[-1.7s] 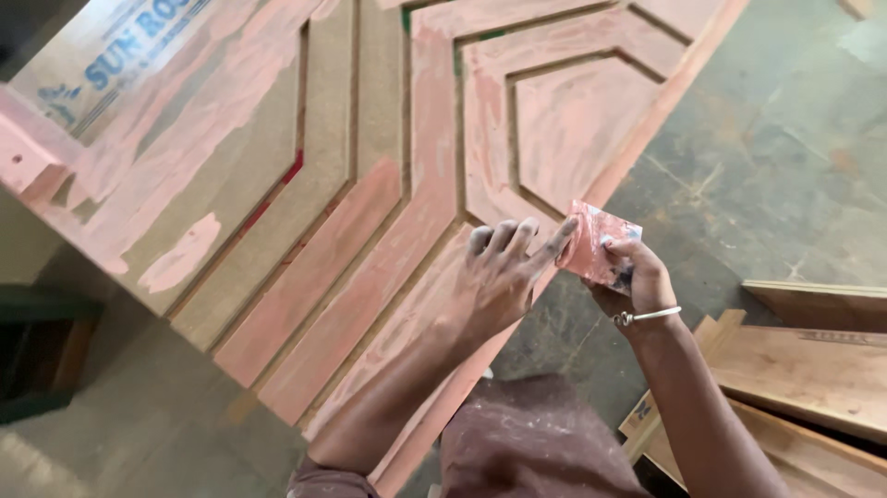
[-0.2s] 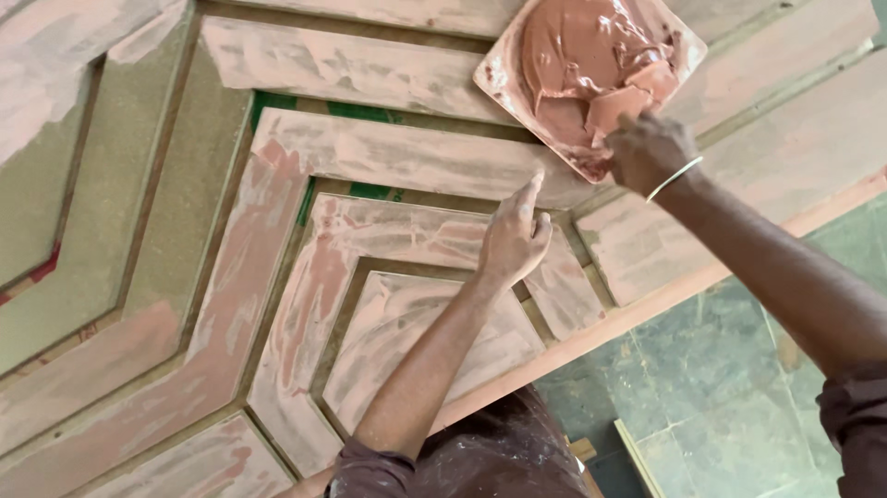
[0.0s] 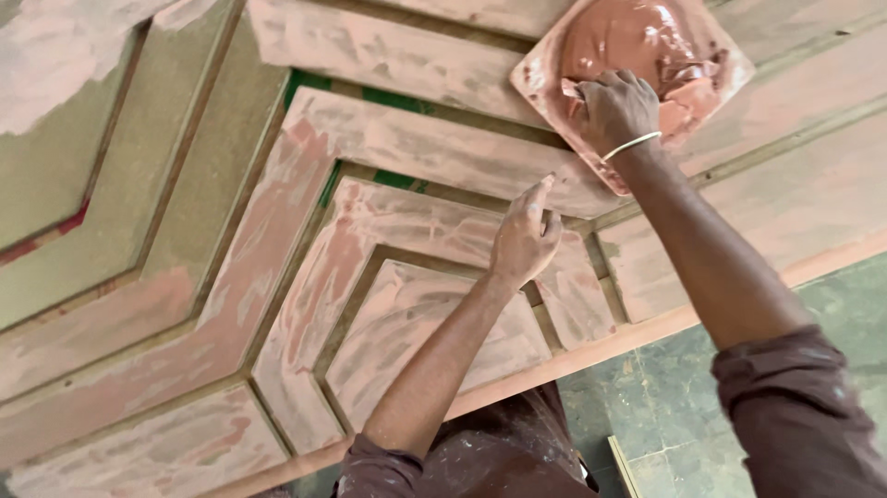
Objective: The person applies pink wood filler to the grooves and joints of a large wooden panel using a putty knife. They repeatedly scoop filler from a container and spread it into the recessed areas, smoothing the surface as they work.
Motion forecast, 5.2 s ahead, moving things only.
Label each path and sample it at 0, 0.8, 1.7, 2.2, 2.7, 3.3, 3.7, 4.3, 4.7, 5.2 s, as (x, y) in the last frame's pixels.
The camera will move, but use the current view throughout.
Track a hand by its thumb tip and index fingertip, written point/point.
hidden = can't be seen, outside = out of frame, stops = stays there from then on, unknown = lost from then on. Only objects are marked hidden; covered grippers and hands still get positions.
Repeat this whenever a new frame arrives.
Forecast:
small flat putty scraper: (579, 97) (608, 73) (203, 49) outside (217, 24) (224, 59) outside (225, 143) (223, 44) (170, 128)
left hand: (551, 215)/(546, 177) (496, 238)/(488, 205) (137, 114)/(101, 75) (144, 89)/(114, 44) (162, 91)/(135, 45) (161, 89)/(135, 47) (159, 92)/(138, 51) (158, 95)/(135, 55) (165, 98)/(141, 60) (149, 117)/(128, 85)
right hand: (582, 110)/(582, 99) (613, 84)/(610, 74) (243, 82)/(213, 73) outside unknown

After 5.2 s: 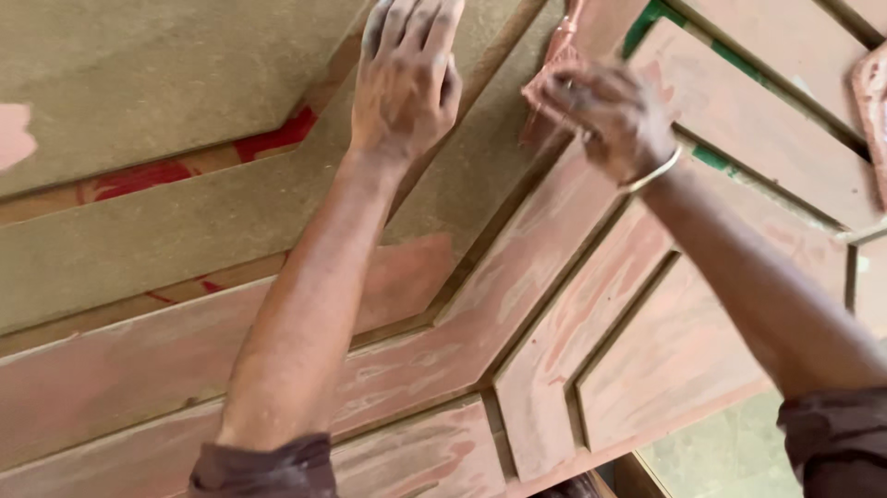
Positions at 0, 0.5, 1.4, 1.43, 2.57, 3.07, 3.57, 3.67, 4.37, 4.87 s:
small flat putty scraper: (557, 97) (587, 26) (510, 210) (528, 168) (486, 216) (398, 264) (545, 70) (544, 65) (570, 24) (562, 57)
left hand: (448, 52)/outside (431, 71)/(433, 11) (402, 106)/(396, 49) (402, 107)/(395, 50) (394, 109)/(391, 59) (388, 105)/(389, 68) (404, 99)/(402, 47) (414, 94)/(412, 39) (452, 58)/outside (456, 58)/outside
right hand: (569, 96)/(529, 92) (614, 44)/(607, 40) (522, 224)/(482, 201) (532, 194)/(498, 173) (484, 207)/(483, 199) (417, 258)/(417, 256) (575, 77)/(532, 61) (553, 92)/(527, 81) (566, 91)/(540, 78) (571, 67)/(541, 56)

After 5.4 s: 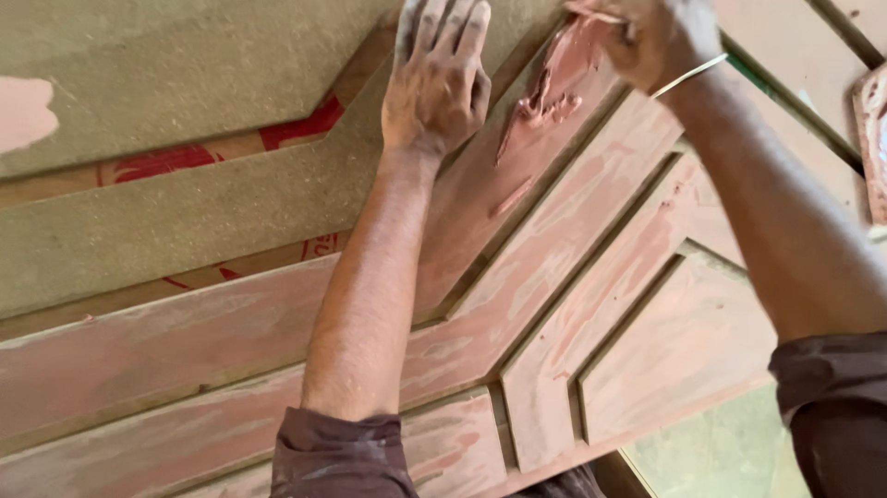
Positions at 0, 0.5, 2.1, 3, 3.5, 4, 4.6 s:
small flat putty scraper: (596, 12) (567, 132) outside outside outside hidden hidden
left hand: (470, 67)/(476, 7) (465, 63)/(470, 4) (406, 60)/(396, 1) (406, 57)/outside (401, 61)/outside (403, 58)/outside (398, 51)/outside
right hand: (632, 36)/(619, 31) (577, 139)/(534, 137) outside outside outside unknown

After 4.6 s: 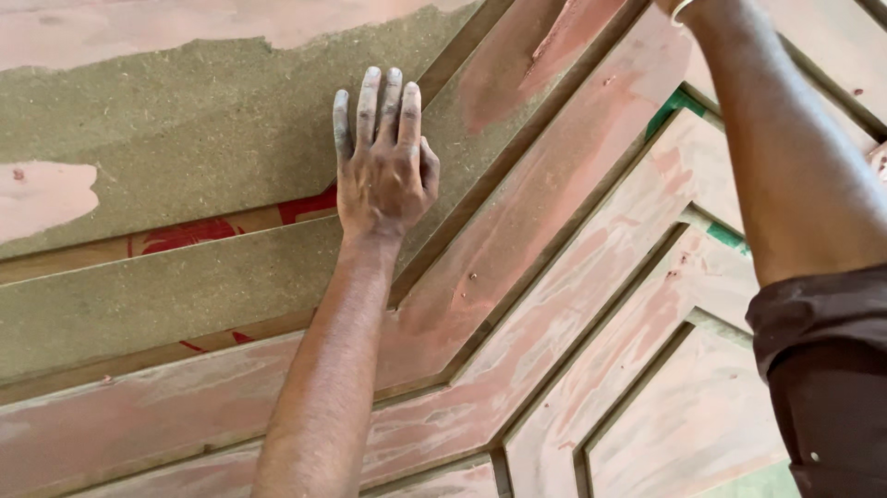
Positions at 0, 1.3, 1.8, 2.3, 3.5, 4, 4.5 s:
small flat putty scraper: hidden (642, 15) (642, 9) (678, 45) hidden (643, 61) (427, 371)
left hand: (414, 141)/(408, 86) (416, 134)/(405, 78) (418, 133)/(406, 78) (418, 139)/(403, 81) (419, 144)/(406, 86) (416, 149)/(401, 95) (389, 182)/(377, 136)
right hand: (602, 15)/(586, 8) (654, 45)/(636, 26) (703, 22)/(688, 10) (676, 73)/(640, 64) (698, 28)/(695, 15) (644, 73)/(632, 56) (439, 368)/(424, 353)

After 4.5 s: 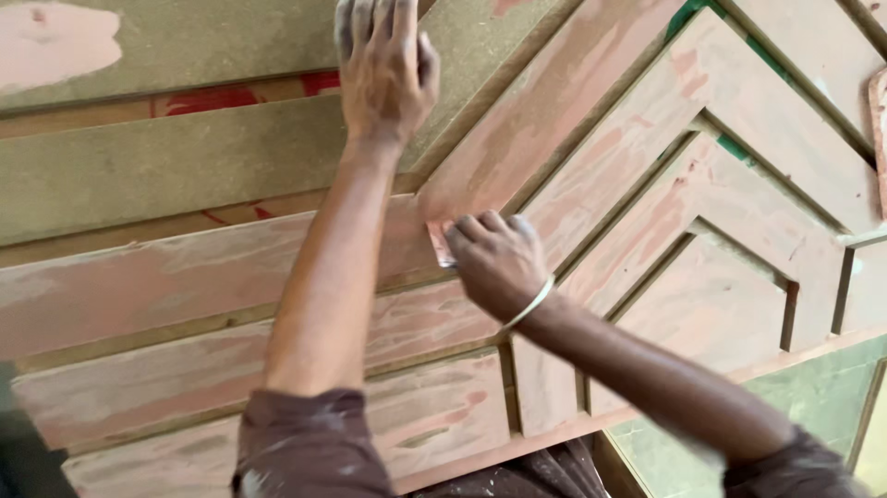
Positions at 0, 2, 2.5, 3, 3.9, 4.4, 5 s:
small flat putty scraper: (446, 241) outside outside outside (412, 43) (316, 117) (354, 162)
left hand: (421, 30)/outside (354, 57)/outside (299, 60)/outside (282, 55)/outside (247, 50)/outside stops
right hand: (458, 239)/(444, 222) outside (473, 7)/outside outside (408, 87)/(385, 66) (332, 126)/(322, 112) (387, 145)/(350, 125)

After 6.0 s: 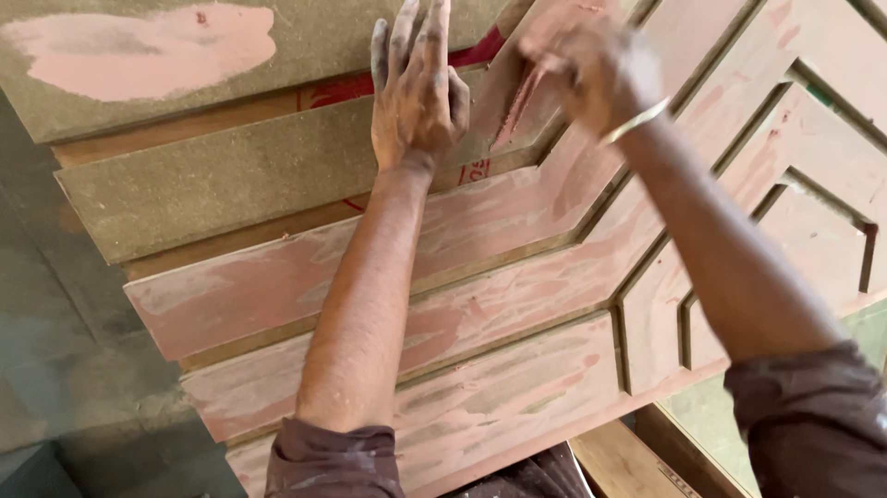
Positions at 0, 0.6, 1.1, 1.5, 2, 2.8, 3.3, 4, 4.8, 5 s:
small flat putty scraper: (549, 53) (530, 76) (563, 55) (589, 39) (499, 148) (554, 61) (591, 4) (638, 57) (531, 92) (439, 162)
left hand: (438, 68)/outside (439, 64)/outside (434, 66)/outside (432, 69)/outside (393, 85)/(387, 4) (404, 97)/(403, 19) (400, 94)/(403, 17) (488, 78)/outside (408, 173)/(425, 93) (369, 196)/(368, 115)
right hand: (560, 69)/(548, 67) (537, 107)/(508, 86) unknown

